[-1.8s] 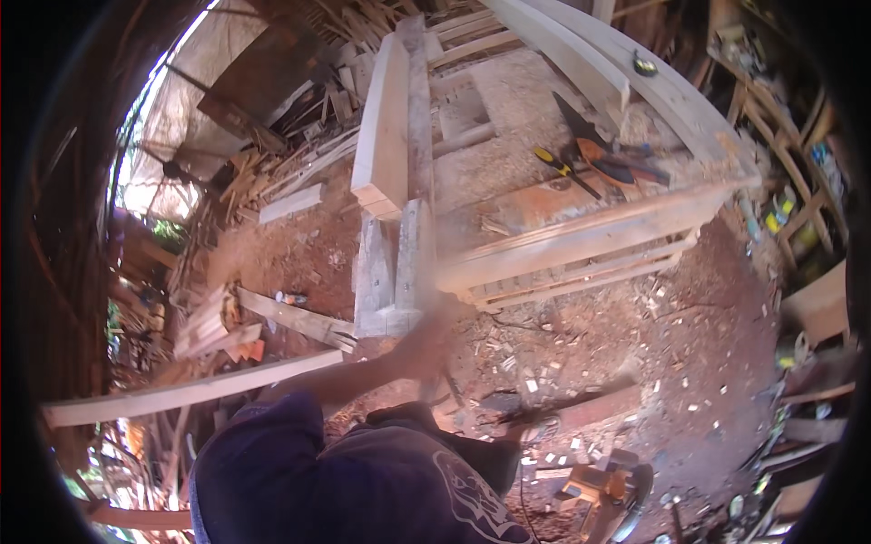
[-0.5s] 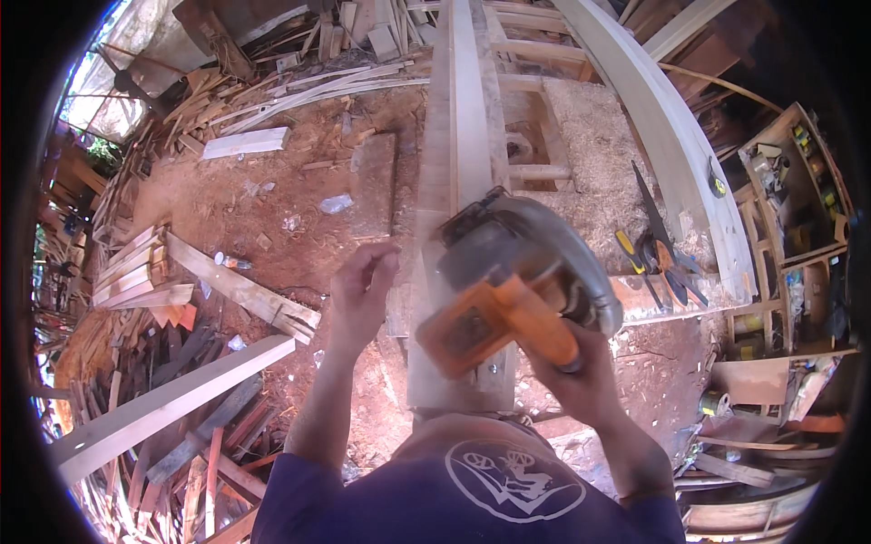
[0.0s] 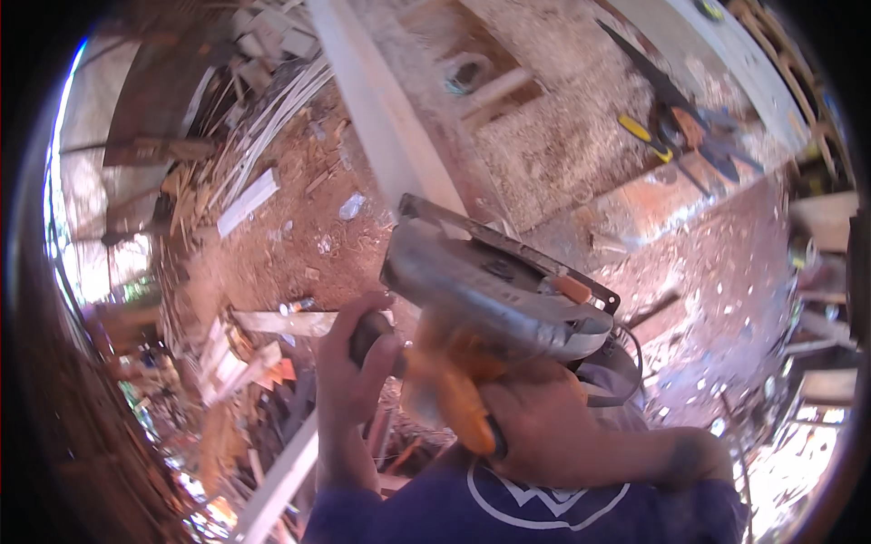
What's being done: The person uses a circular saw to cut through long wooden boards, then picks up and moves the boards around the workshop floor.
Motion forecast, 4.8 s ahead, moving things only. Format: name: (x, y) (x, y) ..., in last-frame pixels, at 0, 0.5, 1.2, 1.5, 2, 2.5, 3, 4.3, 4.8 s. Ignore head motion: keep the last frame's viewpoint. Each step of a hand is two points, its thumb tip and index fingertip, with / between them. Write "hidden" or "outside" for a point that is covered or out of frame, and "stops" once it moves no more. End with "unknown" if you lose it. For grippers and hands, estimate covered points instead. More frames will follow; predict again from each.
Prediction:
orange and grey circular saw: (483, 320) (480, 312) (501, 326) (496, 336) (486, 311) (488, 314) (491, 316) (483, 309) (477, 303)
left hand: (390, 337)/(382, 302) (362, 332)/(359, 295) (555, 278)/(523, 259) (570, 285)/(534, 266) (405, 212)/(374, 203) (404, 200)/(369, 205) (405, 198)/(371, 203) (399, 194)/(360, 200) (393, 193)/(354, 198)
right hand: (488, 444)/(484, 398) (467, 434)/(470, 413) (463, 422)/(459, 396) (463, 429)/(460, 401) (468, 424)/(464, 399) (469, 418)/(470, 399) (482, 414)/(483, 385) (478, 417)/(477, 375) (473, 415)/(469, 374)

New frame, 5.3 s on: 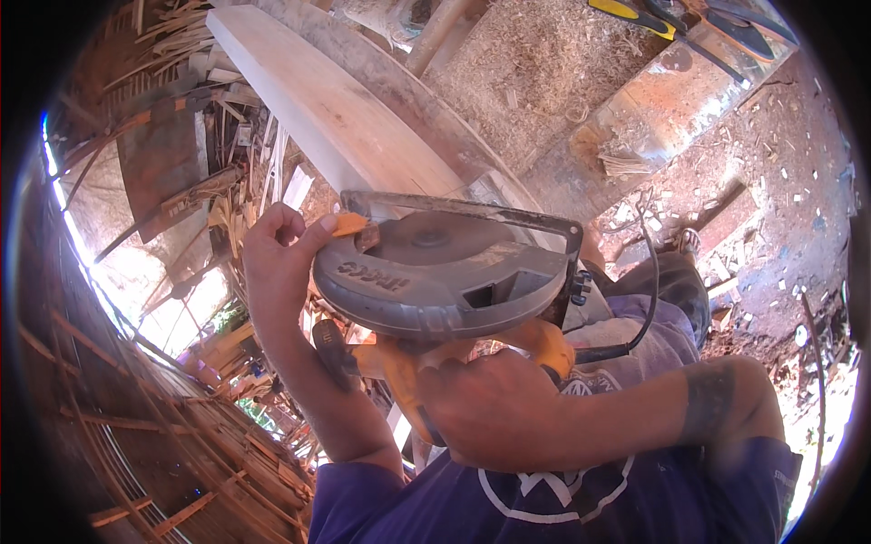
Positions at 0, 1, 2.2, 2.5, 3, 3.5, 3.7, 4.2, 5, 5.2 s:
orange and grey circular saw: (444, 302) (424, 295) (406, 294) (402, 287) (400, 289) (399, 282) (398, 283) (386, 277) (376, 407) (459, 458)
left hand: (329, 219)/(298, 243) (316, 218)/(288, 241) (306, 217)/(280, 241) (305, 217)/(280, 241) (286, 254)/(276, 272) (310, 298)/(315, 305) (310, 296)/(315, 303) (304, 290)/(309, 299) (331, 444)/(322, 439) (410, 488)/(401, 471)
right hand: (455, 419)/(447, 389) (430, 406)/(429, 385) (411, 401)/(409, 378) (407, 398)/(405, 375) (401, 387)/(400, 369) (397, 391)/(398, 370) (389, 398)/(397, 368) (386, 382)/(384, 360) (409, 478)/(402, 456) (505, 492)/(499, 472)

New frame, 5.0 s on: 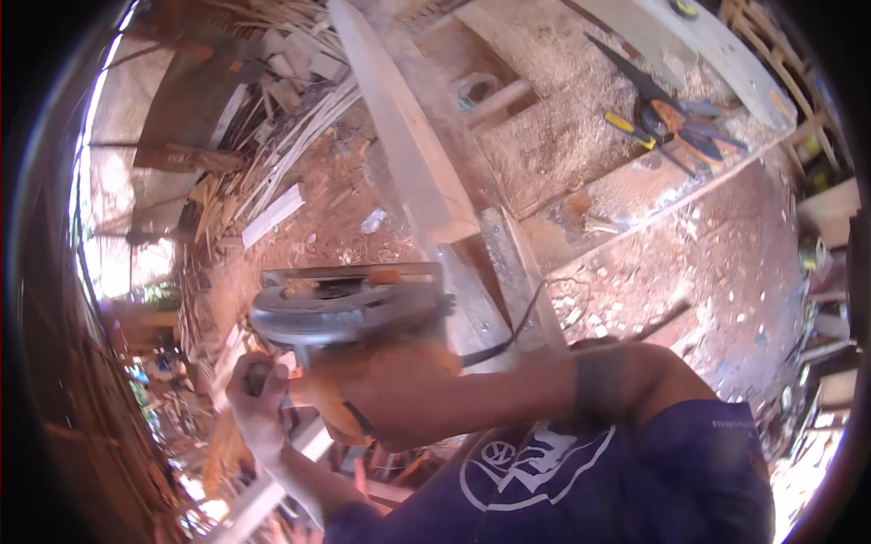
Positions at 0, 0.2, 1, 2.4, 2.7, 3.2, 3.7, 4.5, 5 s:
orange and grey circular saw: (354, 337) (431, 405) (693, 459) (375, 350) (334, 299) (288, 206) (273, 87) (278, 19) (299, 26)
left hand: (280, 367)/(271, 362) (361, 434)/(353, 417) (455, 439)/(457, 441) (363, 334)/(367, 337) (341, 308)/(343, 313) (297, 175)/(298, 179) (269, 81)/(275, 85) (279, 7)/(291, 3) (290, 5)/(302, 1)
right hand: (358, 428)/(359, 402) (462, 473)/(459, 446) (709, 487)/(719, 474) (367, 396)/(388, 384) (313, 325)/(329, 318) (275, 212)/(289, 210) (267, 93)/(270, 97) (256, 35)/(265, 30) (269, 38)/(277, 35)

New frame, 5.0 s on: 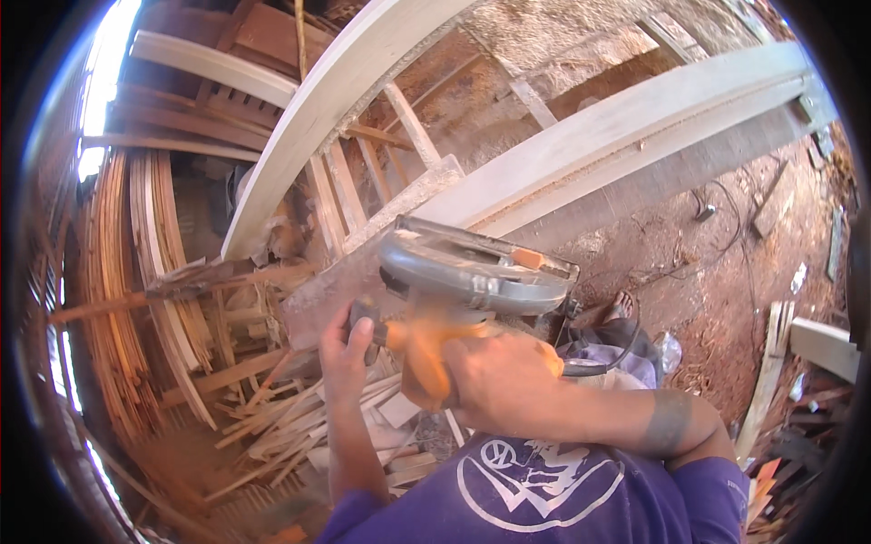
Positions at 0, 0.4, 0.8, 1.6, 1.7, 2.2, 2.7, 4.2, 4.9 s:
orange and grey circular saw: (465, 302) (491, 314) (485, 315) (484, 330) (484, 332) (478, 328) (478, 324) (480, 329) (477, 319)
left hand: (365, 320)/(364, 297) (497, 248)/(473, 239) (537, 268)/(498, 250) (534, 271)/(500, 257) (539, 275)/(506, 264) (534, 273)/(520, 263) (534, 286)/(534, 277) (482, 287)/(480, 273) (396, 234)/(377, 243)
right hand: (455, 402)/(461, 373) (461, 413)/(467, 375) (458, 408)/(463, 379) (451, 410)/(456, 383) (450, 411)/(456, 385) (455, 415)/(458, 397) (444, 419)/(453, 389) (459, 409)/(462, 386) (460, 408)/(471, 393)

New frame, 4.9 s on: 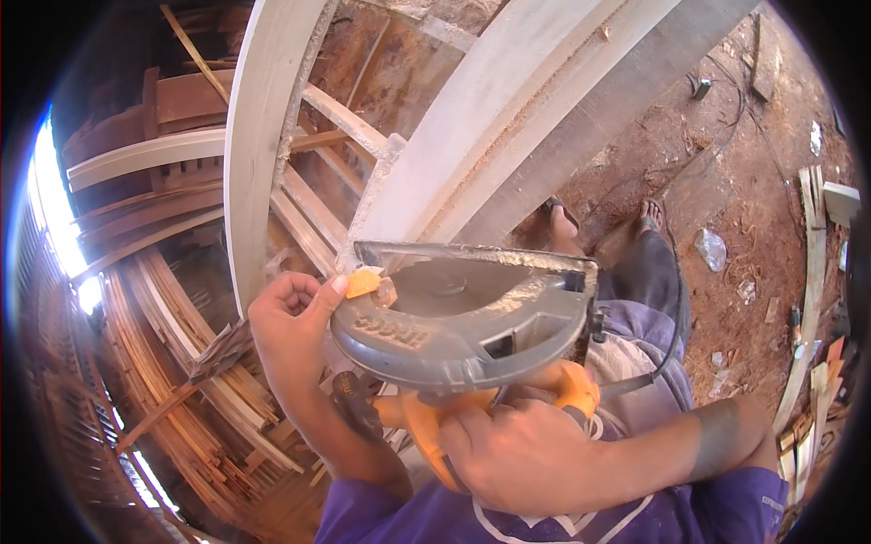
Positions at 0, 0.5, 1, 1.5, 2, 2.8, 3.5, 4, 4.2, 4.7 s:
orange and grey circular saw: (463, 347) (446, 337) (450, 340) (449, 338) (445, 337) (445, 337) (436, 335) (429, 331) (426, 330) (419, 328)
left hand: (336, 278)/(321, 296) (325, 269)/(318, 279) (333, 270)/(327, 279) (328, 265)/(324, 277) (326, 266)/(323, 278) (328, 265)/(322, 277) (322, 262)/(317, 274) (318, 263)/(314, 275) stops
right hand: (470, 459)/(477, 441) (455, 442)/(461, 422) (465, 443)/(468, 426) (461, 442)/(464, 427) (460, 442)/(464, 429) (460, 439)/(463, 424) (449, 437)/(454, 422) (445, 434)/(447, 419) (441, 433)/(443, 418) (431, 429)/(432, 414)

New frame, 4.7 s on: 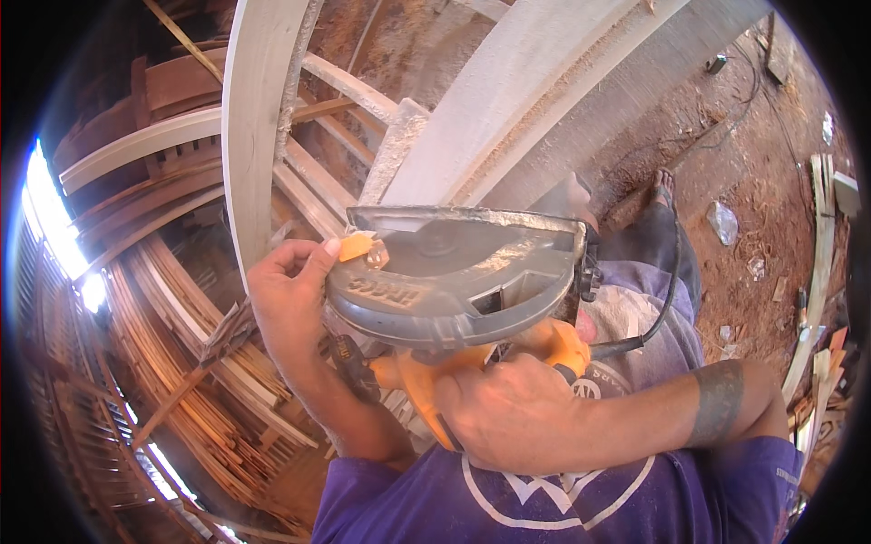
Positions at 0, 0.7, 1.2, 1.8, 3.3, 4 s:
orange and grey circular saw: (453, 310) (451, 308) (442, 306) (431, 303) (412, 296) (411, 295)
left hand: (331, 243)/(325, 253) (328, 240)/(324, 252) (323, 239)/(319, 251) (318, 238)/(314, 248) (310, 238)/(306, 248) (338, 332)/(328, 318)
right hand: (469, 417)/(470, 401) (464, 417)/(465, 400) (454, 412)/(457, 397) (445, 411)/(448, 391) (429, 399)/(430, 381) (424, 403)/(421, 377)

